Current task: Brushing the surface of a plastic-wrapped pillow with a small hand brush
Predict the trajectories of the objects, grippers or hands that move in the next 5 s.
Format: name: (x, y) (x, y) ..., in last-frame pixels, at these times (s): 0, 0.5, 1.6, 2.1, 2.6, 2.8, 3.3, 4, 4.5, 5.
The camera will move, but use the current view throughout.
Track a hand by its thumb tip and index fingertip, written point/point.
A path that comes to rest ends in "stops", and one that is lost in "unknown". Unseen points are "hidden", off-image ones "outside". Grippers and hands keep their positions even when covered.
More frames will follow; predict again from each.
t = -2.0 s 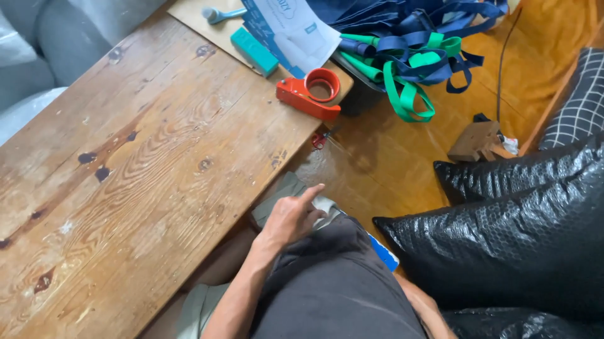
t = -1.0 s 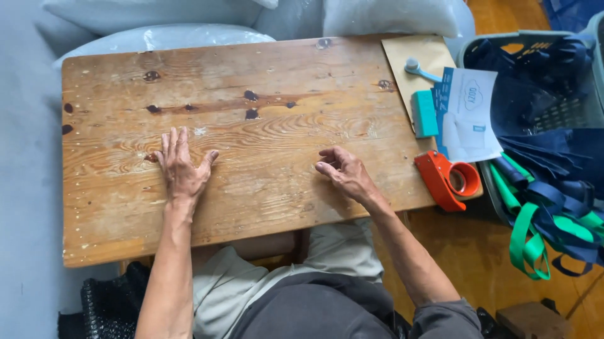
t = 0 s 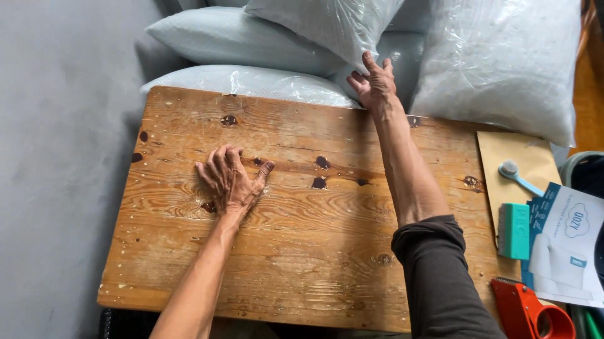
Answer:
white plastic-wrapped pillow: (330, 21) (303, 26) (310, 238) (307, 236) (299, 233) (309, 258) (294, 254) (295, 265) (309, 272) (307, 235)
teal rectangular hand brush: (514, 231) (514, 231) (514, 231) (514, 231) (514, 231) (513, 222) (536, 181) (424, 119) (498, 135) (336, 171)
left hand: (270, 164)/(239, 152) (263, 161)/(239, 151) (208, 287)/(193, 252) (202, 249)/(196, 230) (281, 254)/(254, 187) (355, 310)/(348, 240) outside/(345, 294) outside/(342, 303) outside/(329, 282) (322, 285)/(271, 204)
right hand: (366, 52)/(385, 58) (339, 45)/(341, 52) outside (485, 245)/(491, 207) (487, 289)/(476, 260) (513, 241)/(533, 241) (523, 220)/(554, 221) (450, 151)/(439, 135) (499, 169)/(522, 164) (368, 214)/(361, 195)

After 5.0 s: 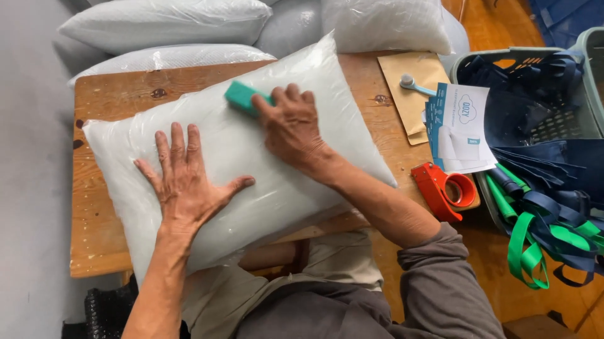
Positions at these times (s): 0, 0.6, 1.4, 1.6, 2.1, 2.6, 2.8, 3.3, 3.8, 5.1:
teal rectangular hand brush: (249, 99) (339, 63) (247, 159) (226, 135) (336, 74) (354, 70) (242, 137) (352, 103) (288, 137) (324, 147)
left hand: (251, 183)/(190, 126) (251, 177)/(191, 124) (251, 184)/(189, 129) (250, 182)/(187, 130) (255, 176)/(190, 123) (255, 178)/(190, 123) (254, 189)/(188, 123) (256, 191)/(196, 121) (260, 209)/(206, 134) (256, 224)/(206, 145)
right hand: (275, 118)/(262, 102) (344, 83)/(334, 55) (260, 182)/(258, 151) (247, 150)/(234, 125) (335, 87)/(344, 71) (347, 84)/(363, 65) (258, 156)/(253, 128) (353, 112)/(356, 105) (290, 161)/(298, 131) (323, 167)/(328, 143)

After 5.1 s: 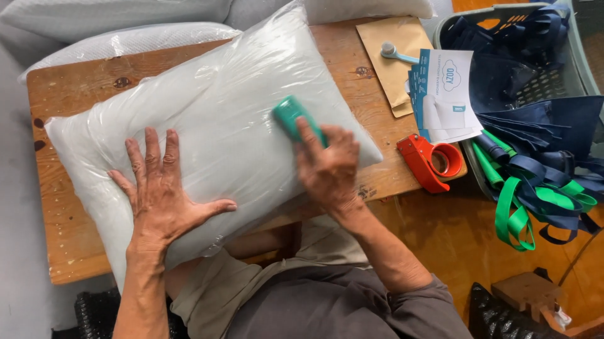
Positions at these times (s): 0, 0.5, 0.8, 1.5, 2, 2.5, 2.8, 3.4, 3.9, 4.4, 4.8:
teal rectangular hand brush: (298, 122) (348, 114) (243, 185) (327, 144) (366, 131) (240, 210) (347, 144) (255, 208) (387, 149) (357, 131) (345, 94)
left hand: (236, 210)/(169, 131) (234, 211)/(170, 128) (232, 210)/(170, 128) (231, 212)/(171, 126) (230, 212)/(175, 126) (224, 215)/(172, 126) (224, 220)/(172, 126) (223, 216)/(172, 125) (224, 218)/(171, 126) (227, 219)/(172, 126) (230, 221)/(171, 131)
right hand: (300, 145)/(303, 118) (341, 134)/(356, 109) (262, 197)/(249, 182) (324, 166)/(340, 141) (361, 145)/(368, 128) (258, 220)/(263, 196) (344, 162)/(363, 139) (267, 214)/(275, 198) (373, 167)/(394, 149) (352, 149)/(368, 127) (352, 106)/(356, 87)

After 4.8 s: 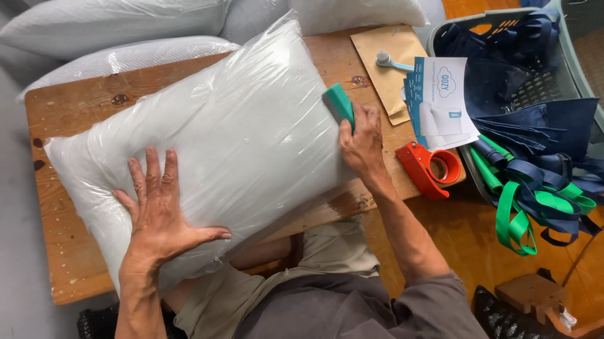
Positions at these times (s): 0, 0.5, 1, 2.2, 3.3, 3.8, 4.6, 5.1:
white plastic-wrapped pillow: (210, 155) (195, 170) (205, 169) (195, 178) (209, 174) (204, 169) (208, 168) (209, 167)
teal rectangular hand brush: (340, 106) (264, 19) (101, 138) (212, 177) (51, 225) (231, 189) (225, 216) (121, 261)
left hand: (229, 238)/(168, 151) (235, 240)/(169, 159) (230, 246)/(168, 162) (242, 180)/(192, 155) (59, 220)/(33, 214) (239, 201)/(225, 174) (235, 224)/(219, 205) (151, 255)/(103, 251)
right hand: (347, 118)/(351, 99) (269, 31)/(279, 30) (121, 145)/(120, 116) (282, 118)/(291, 89) (287, 143)/(303, 111) (290, 144)/(306, 113) stops

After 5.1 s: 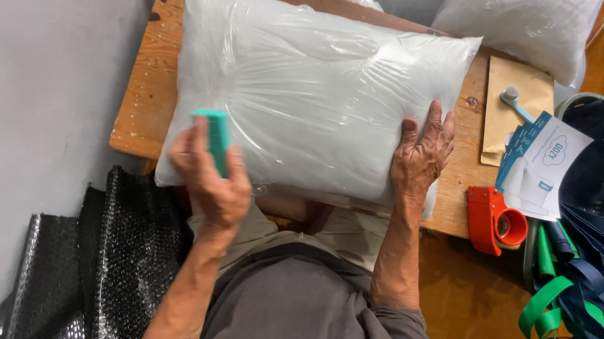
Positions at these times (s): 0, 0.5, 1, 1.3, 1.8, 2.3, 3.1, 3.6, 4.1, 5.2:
white plastic-wrapped pillow: (311, 102) (312, 100) (307, 101) (312, 100) (307, 98) (328, 104) (333, 108) (320, 106) (321, 109) (324, 112)
teal rectangular hand brush: (214, 139) (215, 151) (318, 187) (178, 175) (393, 69) outside outside outside outside (176, 99)
left hand: (236, 149)/(209, 122) (230, 160)/(208, 137) (319, 196)/(319, 188) (195, 177)/(162, 165) (384, 97)/(394, 65) (210, 11)/outside outside outside/(346, 7) outside (183, 102)/(168, 83)
right hand: (408, 120)/(436, 101) (408, 120)/(436, 101) (409, 120)/(437, 101) (408, 120)/(436, 101) (405, 127)/(438, 105) (405, 129)/(436, 106) (404, 132)/(436, 110) (405, 134)/(436, 112) (405, 134)/(435, 112) (389, 107)/(435, 81)

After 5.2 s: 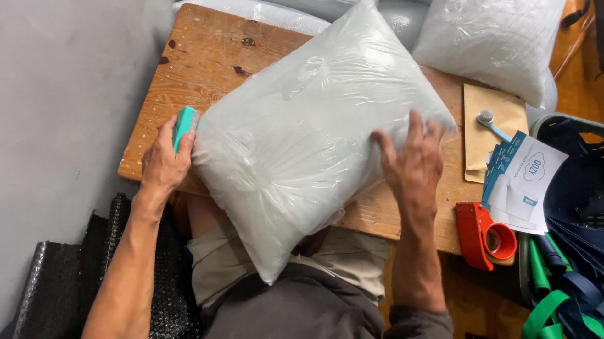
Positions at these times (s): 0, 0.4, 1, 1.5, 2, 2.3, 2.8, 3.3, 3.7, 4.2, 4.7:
white plastic-wrapped pillow: (316, 137) (317, 115) (329, 101) (325, 95) (324, 90) (320, 94) (331, 85) (335, 83) (335, 86) (329, 94) (329, 110)
teal rectangular hand brush: (184, 127) (233, 218) (313, 236) (369, 192) (400, 158) (419, 162) (448, 161) (444, 173) (440, 166) (327, 208) (328, 189)
left hand: (190, 129)/(178, 113) (236, 215)/(233, 197) (316, 251)/(311, 220) (347, 218)/(368, 155) (350, 209)/(364, 151) (353, 210)/(367, 154) (361, 201)/(373, 145) (365, 197)/(378, 143) (368, 201)/(378, 145) (353, 142)/(368, 142) (358, 127)/(374, 140)
right hand: (374, 132)/(412, 108) (371, 102)/(384, 72) (316, 260)/(317, 213) (368, 206)/(382, 187) (393, 171)/(411, 156) (427, 166)/(426, 159) (449, 169)/(462, 160) (438, 181)/(449, 175) (439, 173)/(445, 171) (332, 224)/(345, 197) (328, 209)/(346, 181)

